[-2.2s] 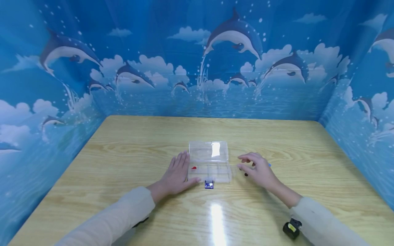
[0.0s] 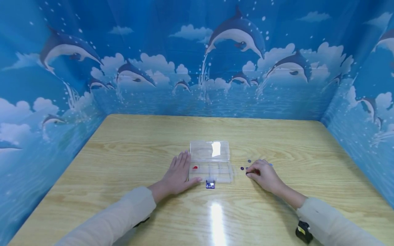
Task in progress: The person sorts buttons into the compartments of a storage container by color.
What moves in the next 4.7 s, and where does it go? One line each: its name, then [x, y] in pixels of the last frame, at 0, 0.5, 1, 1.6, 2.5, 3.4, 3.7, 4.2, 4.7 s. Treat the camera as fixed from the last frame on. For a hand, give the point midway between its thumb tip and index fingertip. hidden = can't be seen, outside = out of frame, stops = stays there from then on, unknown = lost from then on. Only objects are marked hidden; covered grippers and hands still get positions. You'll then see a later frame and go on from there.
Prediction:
dark navy button: [247, 174] [247, 173] [246, 171] [245, 169] [241, 163] [232, 158] [229, 158] [223, 158] [215, 157]
right hand: [246, 174] [247, 174] [248, 173] [247, 169] [243, 162] [234, 158] [231, 158] [225, 157] [217, 157]

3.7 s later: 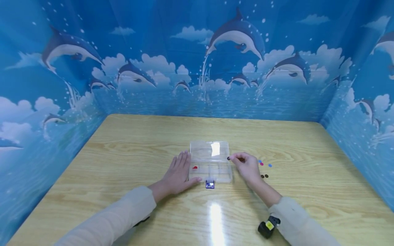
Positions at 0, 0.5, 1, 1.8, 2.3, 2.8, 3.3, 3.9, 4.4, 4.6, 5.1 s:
dark navy button: [228, 158] [223, 158] [215, 158] [205, 160] [204, 162] [205, 168] stops
right hand: [230, 158] [225, 157] [216, 157] [206, 159] [205, 161] [205, 163] [205, 160] [213, 160] [220, 160] [222, 160] [229, 160]

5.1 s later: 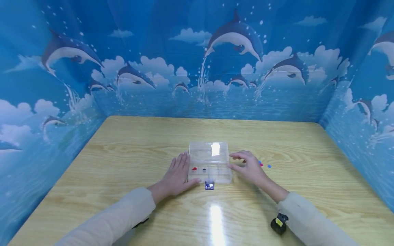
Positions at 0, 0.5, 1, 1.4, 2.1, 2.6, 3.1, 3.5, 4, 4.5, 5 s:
right hand: [229, 161] [234, 164] [239, 167] [240, 170] [240, 171] [241, 170] [240, 170] [240, 170] [240, 170] [242, 170] [243, 168]

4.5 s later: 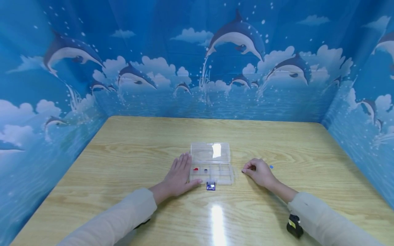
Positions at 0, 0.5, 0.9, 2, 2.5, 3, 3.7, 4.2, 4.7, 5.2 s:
dark navy button: [243, 172] [244, 169] [243, 167] [239, 160] [235, 158] [230, 158] [221, 158] [214, 159] [209, 162] [206, 164]
right hand: [244, 171] [245, 169] [245, 166] [242, 159] [236, 158] [232, 158] [222, 157] [215, 159] [210, 161] [207, 163]

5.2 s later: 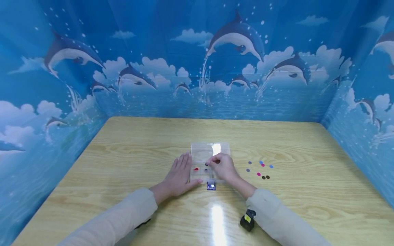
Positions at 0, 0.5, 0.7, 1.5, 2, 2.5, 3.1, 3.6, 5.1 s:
right hand: [207, 164] [205, 166] [204, 166] [207, 162] [211, 164] [215, 164] [223, 164] [228, 165] [246, 168]

